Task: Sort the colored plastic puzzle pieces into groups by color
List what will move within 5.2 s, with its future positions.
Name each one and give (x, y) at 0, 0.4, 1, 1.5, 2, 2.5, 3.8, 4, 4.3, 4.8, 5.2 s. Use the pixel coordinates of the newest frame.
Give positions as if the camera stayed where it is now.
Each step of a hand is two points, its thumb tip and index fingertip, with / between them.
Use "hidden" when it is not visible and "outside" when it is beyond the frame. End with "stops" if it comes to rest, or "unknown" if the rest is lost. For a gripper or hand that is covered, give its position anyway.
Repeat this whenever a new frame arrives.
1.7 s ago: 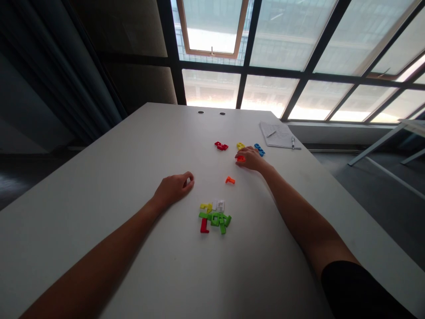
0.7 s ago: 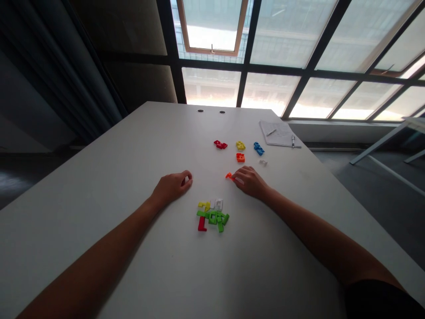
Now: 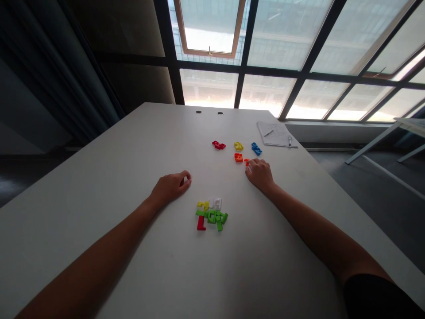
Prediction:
white puzzle piece: (218, 204) (218, 204) (218, 204) (218, 204) (221, 200) (248, 168) (262, 160) stops
white puzzle piece: (212, 204) (212, 204) (212, 204) (212, 204) (212, 204) (212, 204) (212, 204) (212, 204) (212, 204) (233, 179) (247, 163)
right hand: (248, 167)/(247, 164) (247, 166)/(245, 158) (246, 168)/(244, 161) (242, 171)/(237, 166) (224, 198)/(219, 200) (248, 169)/(244, 169) (263, 161)/(262, 155) (256, 162)/(252, 159) (223, 199)/(212, 202) (235, 180)/(230, 179) (248, 164)/(246, 163)

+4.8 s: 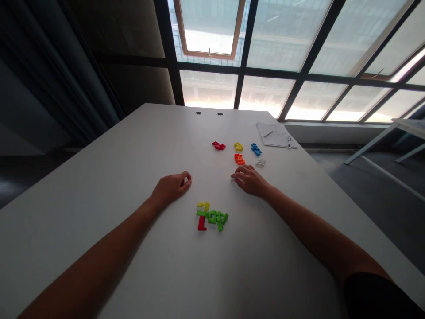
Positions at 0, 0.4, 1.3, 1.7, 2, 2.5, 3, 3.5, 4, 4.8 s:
white puzzle piece: (233, 179) (247, 164) (262, 157) (259, 162) stops
green puzzle piece: (225, 218) (225, 218) (225, 218) (225, 218) (225, 218) (225, 218) (225, 218) (225, 218) (224, 218) (219, 191)
right hand: (235, 180)/(231, 179) (248, 165)/(246, 164) (265, 158)/(262, 155) (259, 168)/(255, 160) (258, 169)/(257, 151) (263, 167)/(267, 147) (265, 166)/(270, 149) (261, 166)/(264, 148) (225, 220)/(224, 218) (220, 197)/(212, 187)

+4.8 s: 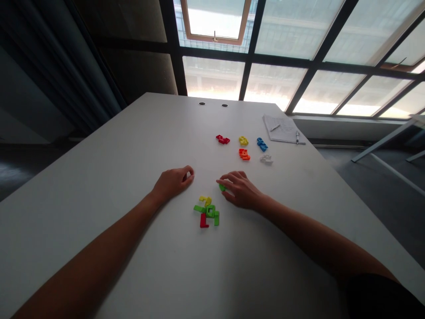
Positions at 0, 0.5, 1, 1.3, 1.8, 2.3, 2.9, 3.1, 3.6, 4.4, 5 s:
green puzzle piece: (222, 187) (228, 186) (219, 168) (217, 155) stops
yellow puzzle piece: (206, 200) (206, 200) (206, 200) (206, 200) (206, 200) (210, 195) (230, 172) (231, 170) (231, 173) (228, 167) (240, 135)
right hand: (223, 192)/(215, 182) (236, 191)/(229, 189) (221, 180)/(216, 170) (216, 161)/(216, 154) (219, 190)/(215, 192) (219, 198)/(210, 196) (232, 175)/(231, 172) (234, 174)/(231, 167) (231, 176)/(229, 174) (230, 170)/(227, 170) (241, 135)/(241, 135)

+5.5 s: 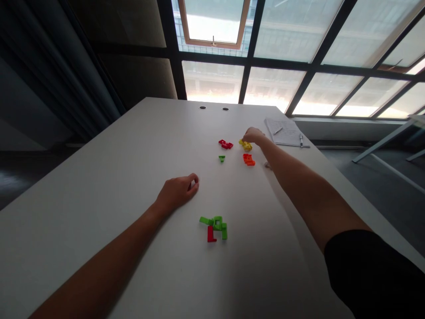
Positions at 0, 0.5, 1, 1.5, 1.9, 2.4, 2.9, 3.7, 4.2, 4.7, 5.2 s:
green puzzle piece: (218, 222) (218, 222) (218, 222) (218, 222) (218, 222) (218, 222) (218, 222) (235, 178) (228, 160) stops
right hand: (240, 142)/(246, 137) (242, 141)/(247, 138) (240, 136)/(240, 136) (244, 148)/(237, 143) (247, 148)/(239, 144) (248, 147)/(239, 143) (233, 204)/(224, 207) (239, 181)/(237, 179) (228, 164)/(229, 163) (229, 165)/(226, 157) (225, 198)/(220, 201)

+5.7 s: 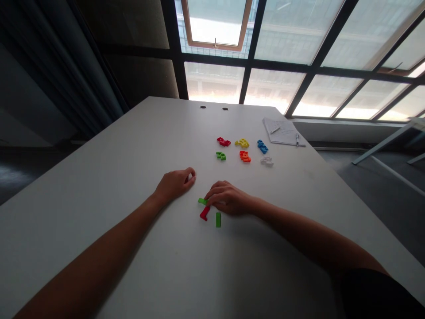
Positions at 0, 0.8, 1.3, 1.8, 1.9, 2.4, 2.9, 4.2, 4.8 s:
green puzzle piece: (203, 201) (217, 166) (218, 159) stops
green puzzle piece: (218, 220) (218, 220) (218, 220) (218, 220) (218, 220) (218, 220) (220, 205) (225, 168) (224, 163)
red L-shaped puzzle piece: (205, 213) (209, 197) stops
right hand: (212, 205)/(206, 208) (217, 170)/(216, 168) (217, 161)/(215, 159) (225, 162)/(225, 151) (226, 163)/(225, 151) (224, 180)/(221, 179) (224, 207)/(220, 207) (225, 172)/(224, 170) (224, 167)/(221, 163)

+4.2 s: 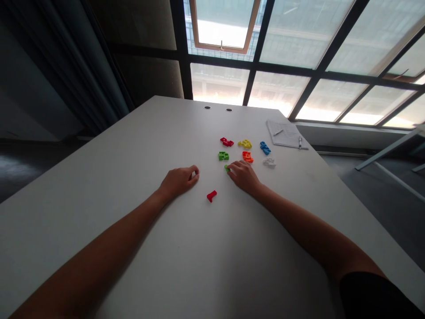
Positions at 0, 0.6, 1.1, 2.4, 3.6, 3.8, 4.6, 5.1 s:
red L-shaped puzzle piece: (212, 196) (212, 196) (212, 196) (212, 196) (211, 195) (213, 191) (231, 159) (222, 140)
right hand: (228, 172)/(226, 170) (227, 166)/(224, 163) (229, 167)/(226, 163) (228, 168)/(225, 163) (216, 195)/(212, 194) (217, 191)/(215, 192) (234, 161)/(234, 163) (222, 141)/(223, 143)

